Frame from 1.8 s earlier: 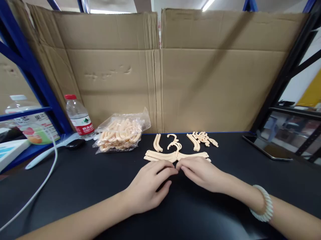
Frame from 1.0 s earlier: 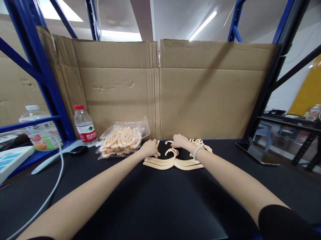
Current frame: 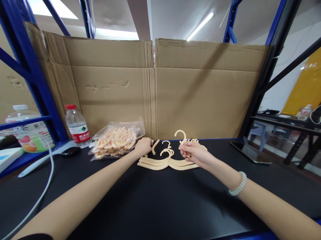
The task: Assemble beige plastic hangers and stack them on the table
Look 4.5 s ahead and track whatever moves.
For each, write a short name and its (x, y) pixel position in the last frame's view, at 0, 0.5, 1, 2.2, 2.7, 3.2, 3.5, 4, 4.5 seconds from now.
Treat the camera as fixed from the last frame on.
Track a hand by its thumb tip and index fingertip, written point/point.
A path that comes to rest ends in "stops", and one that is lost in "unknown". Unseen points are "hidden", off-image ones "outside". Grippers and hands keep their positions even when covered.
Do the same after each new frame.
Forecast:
beige plastic hanger hook: (182, 133) (188, 139) (176, 154) (173, 158) (175, 158) (176, 158) (175, 158) (173, 160) (166, 157)
beige plastic hanger arm: (150, 145) (161, 143) (152, 167) (152, 170) (152, 171) (152, 169) (150, 166) (149, 166) (146, 165)
left hand: (154, 145)/(152, 142) (163, 148)/(162, 138) (156, 170)/(155, 168) (156, 174)/(157, 172) (156, 177)/(158, 174) (158, 174)/(157, 172) (158, 165)/(152, 161) (167, 176)/(161, 172) (164, 172)/(162, 172)
right hand: (178, 147)/(182, 149) (178, 150)/(180, 151) (171, 169)/(172, 171) (170, 174)/(171, 174) (169, 174)/(171, 173) (169, 171)/(171, 172) (167, 171)/(168, 170) (164, 174)/(170, 171) (184, 151)/(182, 151)

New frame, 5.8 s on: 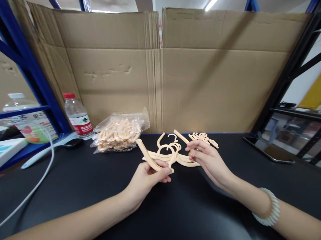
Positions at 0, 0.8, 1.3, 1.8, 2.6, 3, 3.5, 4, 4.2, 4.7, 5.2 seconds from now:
beige plastic hanger hook: (173, 153) (174, 160) (174, 163) (171, 172) (173, 156) (173, 150) (175, 157) (177, 153) (175, 155) (176, 151) (172, 152)
beige plastic hanger arm: (151, 162) (152, 164) (153, 167) (155, 170) (151, 163) (147, 160) (162, 165) (163, 169) (161, 173) (162, 167) (160, 172)
beige plastic hanger arm: (185, 141) (189, 155) (187, 157) (188, 162) (188, 157) (183, 172) (192, 173) (192, 170) (189, 171) (191, 167) (188, 169)
left hand: (173, 169)/(170, 169) (175, 174)/(171, 174) (175, 179)/(173, 178) (179, 184)/(175, 183) (174, 171)/(170, 171) (159, 157)/(151, 157) (156, 165)/(159, 161) (160, 173)/(163, 168) (162, 173)/(167, 161) (162, 170)/(165, 157) (160, 173)/(167, 162)
right hand: (190, 151)/(189, 147) (177, 174)/(178, 165) (177, 178)/(178, 173) (177, 185)/(178, 179) (176, 174)/(177, 167) (192, 169)/(195, 165) (204, 170)/(202, 172) (204, 168)/(202, 170) (188, 163)/(183, 157) (182, 169)/(180, 155) (182, 172)/(176, 158)

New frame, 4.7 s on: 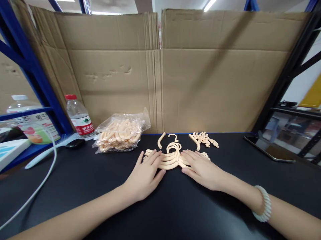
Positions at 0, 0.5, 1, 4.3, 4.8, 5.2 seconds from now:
beige plastic hanger arm: (163, 167) (162, 172) (161, 171) (157, 175) stops

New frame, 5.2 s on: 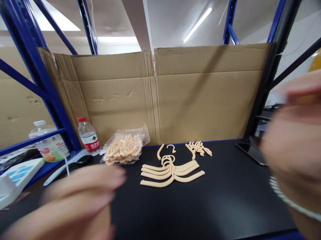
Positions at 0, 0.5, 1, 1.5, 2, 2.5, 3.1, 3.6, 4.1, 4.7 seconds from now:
beige plastic hanger hook: (172, 146) (171, 146) (173, 136) (182, 155) (181, 169) (180, 168) (181, 171) (174, 170) (165, 168) (164, 170)
beige plastic hanger arm: (159, 151) (160, 148) (160, 143) (151, 175) (154, 188) (154, 196) (153, 181) (148, 181) stops
beige plastic hanger arm: (193, 151) (193, 151) (193, 151) (193, 151) (193, 151) (193, 151) (193, 151) (192, 151) (190, 147) (170, 159)

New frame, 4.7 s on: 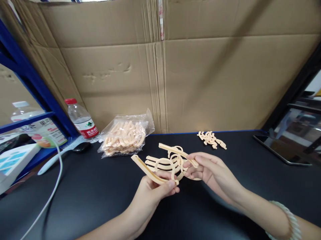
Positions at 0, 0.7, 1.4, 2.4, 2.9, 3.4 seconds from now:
beige plastic hanger hook: (172, 165) (170, 179) (171, 181) (175, 171) (186, 171) (181, 163)
beige plastic hanger arm: (150, 175) (153, 180) (156, 181) (158, 181) (159, 180) (168, 187)
beige plastic hanger arm: (179, 153) (195, 161) (190, 169) (192, 170) (200, 186) (199, 182)
left hand: (178, 182)/(175, 180) (182, 189)/(179, 188) (181, 196)/(178, 195) unknown
right hand: (195, 158)/(187, 159) (184, 179)/(183, 178) (183, 186)/(180, 190) (178, 189)/(181, 185) (206, 184)/(207, 178) (213, 178)/(207, 181)

